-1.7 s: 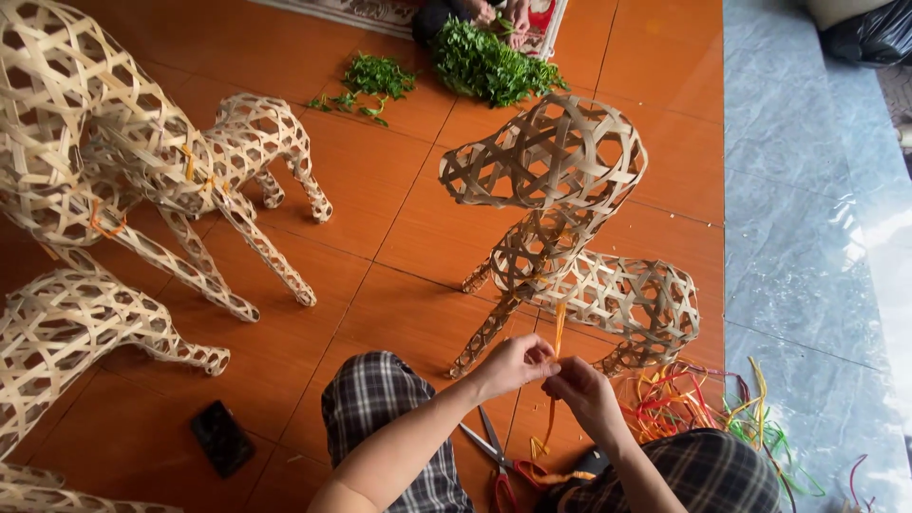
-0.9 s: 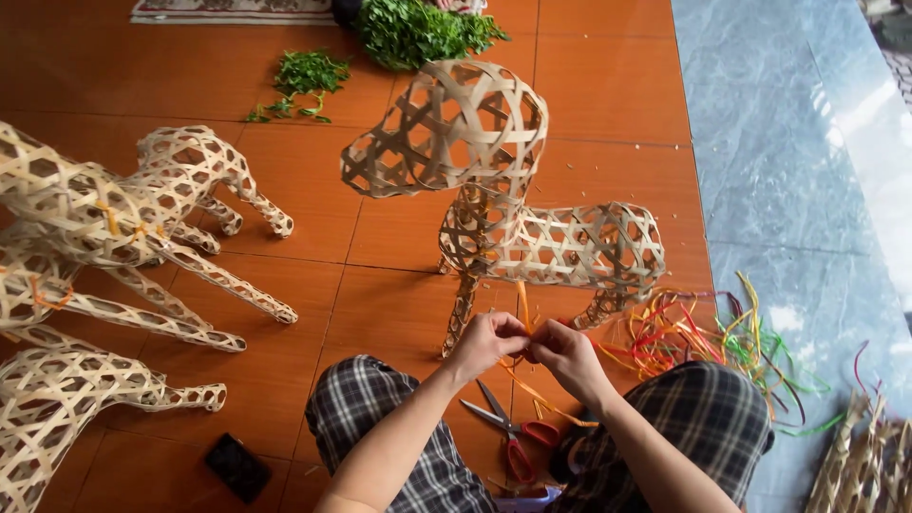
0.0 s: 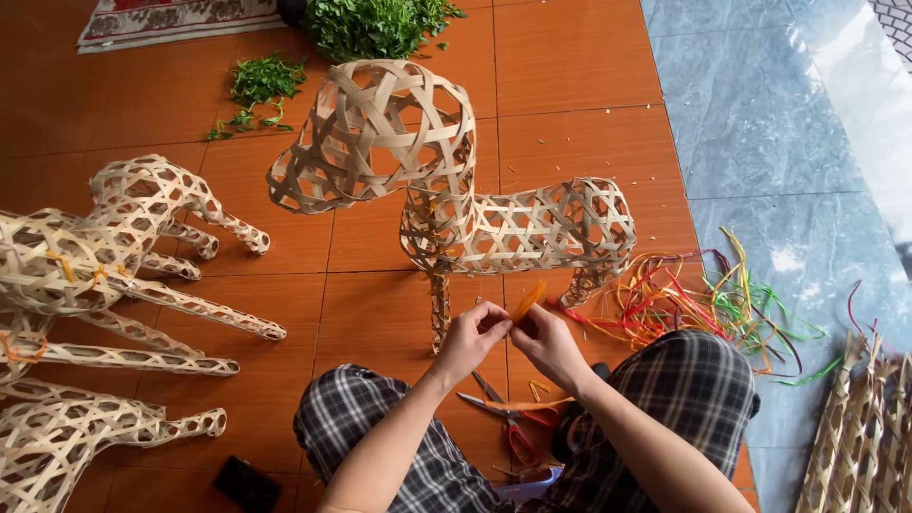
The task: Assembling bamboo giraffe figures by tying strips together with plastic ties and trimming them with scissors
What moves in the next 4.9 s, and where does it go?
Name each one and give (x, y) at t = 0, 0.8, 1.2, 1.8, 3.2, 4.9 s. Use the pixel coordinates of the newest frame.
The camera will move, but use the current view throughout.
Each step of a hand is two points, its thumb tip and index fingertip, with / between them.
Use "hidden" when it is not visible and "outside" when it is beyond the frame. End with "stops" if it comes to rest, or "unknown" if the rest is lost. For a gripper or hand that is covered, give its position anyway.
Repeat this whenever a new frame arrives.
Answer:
left hand: (512, 322)/(511, 322) (503, 318)/(501, 324) (501, 319)/(498, 326) (509, 325)/(508, 325) (522, 333)/(521, 339) (339, 315)/(344, 313)
right hand: (511, 333)/(513, 330) (505, 331)/(503, 335) (504, 331)/(500, 332) (513, 316)/(510, 319) (534, 301)/(519, 324) (778, 298)/(766, 266)

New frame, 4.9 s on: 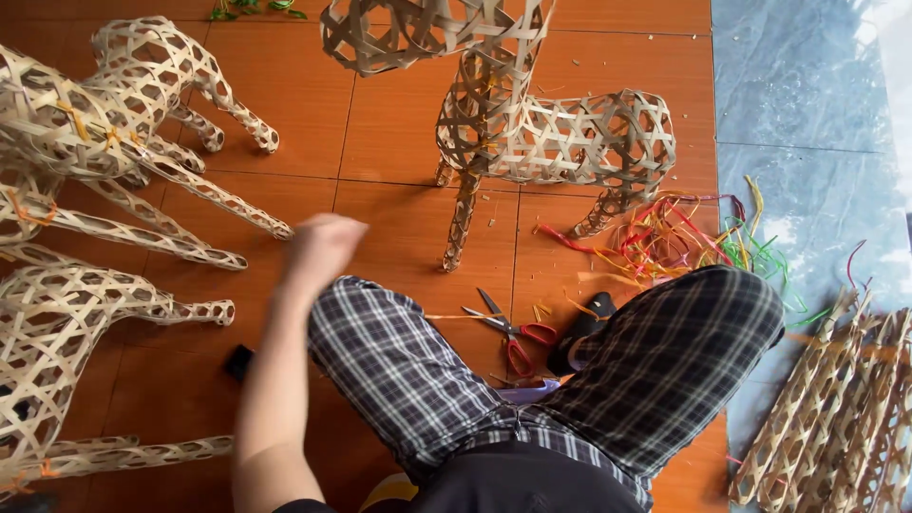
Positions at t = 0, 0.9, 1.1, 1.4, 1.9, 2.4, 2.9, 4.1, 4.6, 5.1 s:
orange plastic tie strip: hidden (498, 225) (500, 224) (498, 227) (508, 196) (514, 193) (482, 209) (488, 197) (503, 191) (511, 180)
left hand: (361, 238)/(365, 236) (469, 206)/(454, 195) (490, 208)/(465, 198) (489, 202)/(470, 200) (490, 202)/(470, 200) (487, 194)/(463, 193) (478, 189)/(475, 186) (495, 189)/(482, 188) (497, 188)/(482, 195) (494, 198)/(483, 196)
right hand: (813, 266)/(808, 233) (503, 239)/(504, 240) (505, 238)/(502, 244) (507, 241)/(503, 245) (525, 207)/(524, 207) (529, 207)/(528, 204) (467, 225)/(473, 210) (481, 215)/(484, 213) (509, 205)/(506, 199) (529, 180)/(524, 178)

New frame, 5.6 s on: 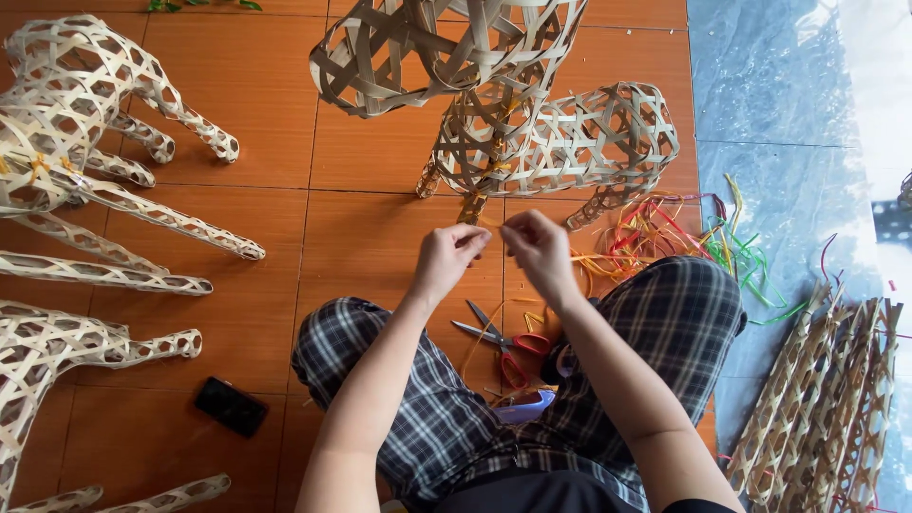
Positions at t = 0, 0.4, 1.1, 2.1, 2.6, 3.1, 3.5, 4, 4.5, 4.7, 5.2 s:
woven bamboo giraffe figure: (520, 131) (520, 131) (522, 137) (512, 137) (515, 132) (513, 134) (515, 133) (520, 132) (512, 139) (512, 139) (500, 139)
orange plastic tie strip: (492, 225) (473, 220) (478, 216) (474, 213) (480, 217) (477, 200) stops
left hand: (487, 232)/(486, 234) (469, 225)/(472, 229) (469, 217)/(470, 222) (470, 220)/(468, 212) (466, 208)/(468, 203) (462, 217)/(471, 205) (466, 207)/(469, 207) (474, 205)/(469, 216) (476, 207)/(464, 212) (474, 210)/(460, 214) (471, 211)/(458, 220)
right hand: (504, 231)/(504, 227) (468, 242)/(467, 246) (458, 249)/(456, 247) (456, 240)/(454, 240) (507, 210)/(503, 189) (495, 203)/(490, 174) (489, 210)/(495, 182) (498, 207)/(504, 172) (497, 206)/(499, 188) (503, 203)/(501, 189) (491, 207)/(499, 178)

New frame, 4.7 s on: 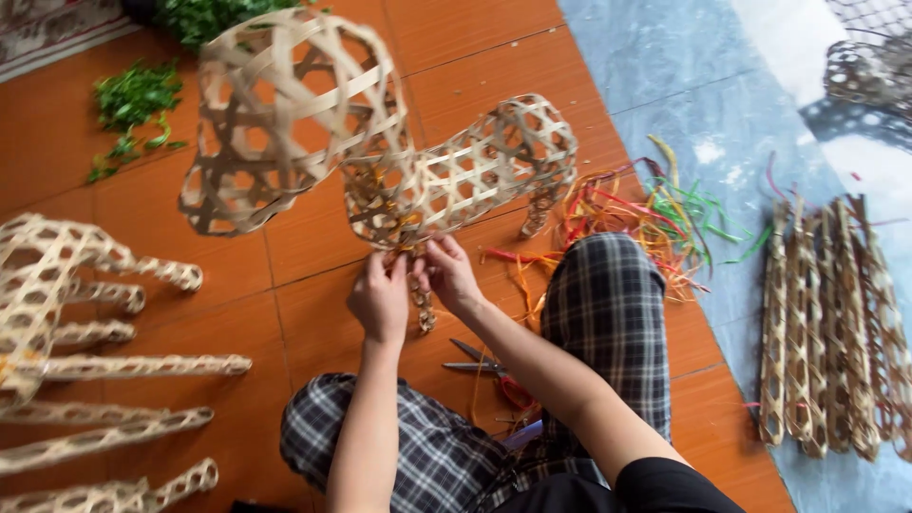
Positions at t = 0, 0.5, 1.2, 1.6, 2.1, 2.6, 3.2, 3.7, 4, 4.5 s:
woven bamboo giraffe figure: (413, 185) (401, 190) (430, 186) (442, 192) (440, 193) (443, 177) (429, 175) (438, 194) (455, 204) (450, 209)
orange plastic tie strip: (409, 251) (406, 251) (424, 253) (431, 255) (430, 258) (433, 253) (448, 267) (462, 255) (485, 238) (476, 239)
left hand: (404, 257)/(392, 266) (404, 259)/(395, 270) (419, 262)/(416, 274) (423, 264)/(422, 271) (430, 276)/(425, 278) (420, 270)/(418, 272) (446, 267)/(442, 273) (467, 257)/(468, 250) (475, 242)/(479, 239) (468, 239)/(472, 238)
right hand: (431, 241)/(426, 229) (421, 248)/(420, 220) (442, 245)/(433, 228) (446, 246)/(446, 245) (447, 248)/(450, 246) (451, 241)/(453, 243) (455, 251)/(454, 254) (466, 275)/(466, 276) (489, 243)/(494, 242) (490, 243)/(498, 243)

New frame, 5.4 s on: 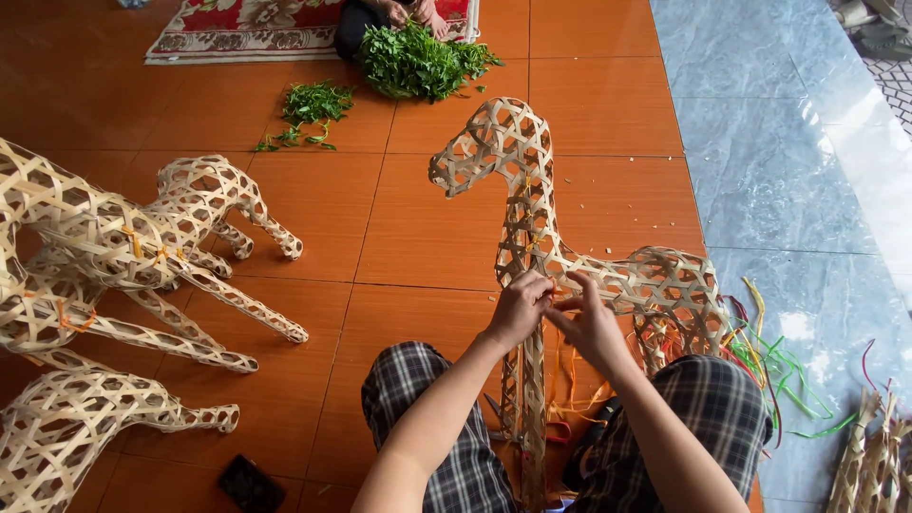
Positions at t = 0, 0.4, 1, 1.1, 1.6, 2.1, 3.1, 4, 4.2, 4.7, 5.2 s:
woven bamboo giraffe figure: (544, 254) (541, 256) (544, 258) (542, 256) (545, 260) (545, 257) (536, 258) (537, 254) (535, 257) (525, 258) (526, 262)
orange plastic tie strip: (551, 296) (547, 299) (550, 297) (549, 298) (545, 300) (539, 296) (541, 301) (543, 304) (540, 300) (529, 309) (528, 302)
left hand: (552, 294)/(556, 292) (548, 293)/(552, 293) (550, 297)/(555, 295) (551, 297)/(558, 295) (545, 288)/(547, 291) (530, 297)/(541, 266) (531, 302)/(538, 306) (540, 306)/(538, 315) (539, 314)/(536, 324) (531, 311)/(528, 311) (537, 307)/(533, 310)
right hand: (553, 309)/(570, 274) (547, 314)/(565, 269) (555, 300)/(545, 279) (555, 296)/(550, 285) (547, 298)/(542, 298) (544, 301)/(541, 296) (551, 299)/(551, 297) (550, 288)/(555, 303) (547, 307)/(547, 307) (532, 320)/(547, 328) (542, 297)/(526, 310)

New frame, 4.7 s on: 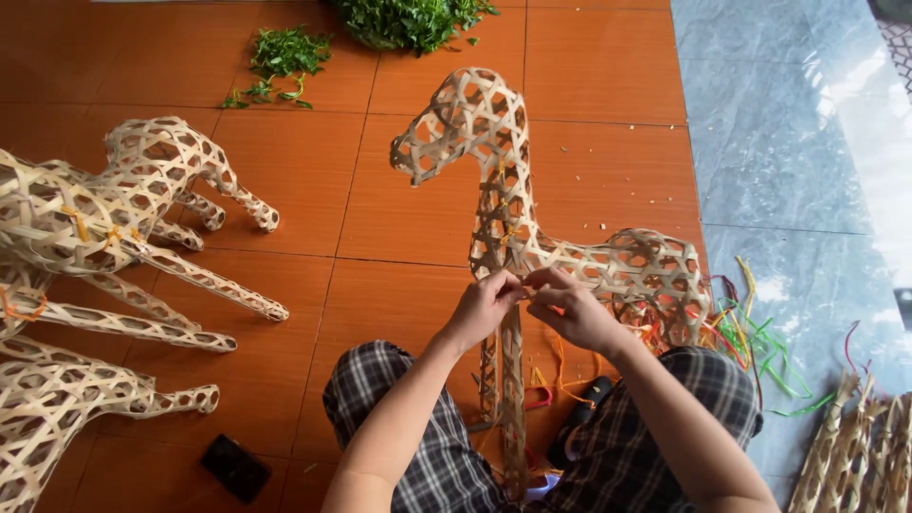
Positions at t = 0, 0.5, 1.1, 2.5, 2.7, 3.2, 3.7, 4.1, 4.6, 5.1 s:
woven bamboo giraffe figure: (520, 239) (522, 243) (517, 238) (526, 234) (531, 231) (538, 217) (484, 200) (509, 201) (518, 200) (518, 200)
orange plastic tie strip: (524, 295) (523, 287) (522, 288) (529, 287) (531, 286) (523, 302) (521, 288) (521, 288) (521, 288) (501, 294)
red-handled scissors: (524, 403) (524, 403) (524, 403) (524, 403) (524, 403) (524, 403) (524, 403) (500, 414) (504, 412) (491, 419)
left hand: (526, 293)/(522, 294) (532, 290)/(528, 293) (518, 287)/(520, 287) (517, 288)/(518, 302) (528, 300)/(528, 314) (523, 331)/(502, 316) (459, 286)/(457, 280) (474, 297)/(460, 275) (499, 300)/(491, 283) (502, 307)/(501, 303)
right hand: (527, 306)/(542, 313) (537, 283)/(521, 295) (527, 287)/(526, 282) (538, 262)/(544, 266) (539, 258)/(545, 262) (533, 248)/(530, 257) (474, 331)/(472, 321) (526, 410)/(524, 412) (509, 398)/(507, 388) (506, 426)/(501, 412)

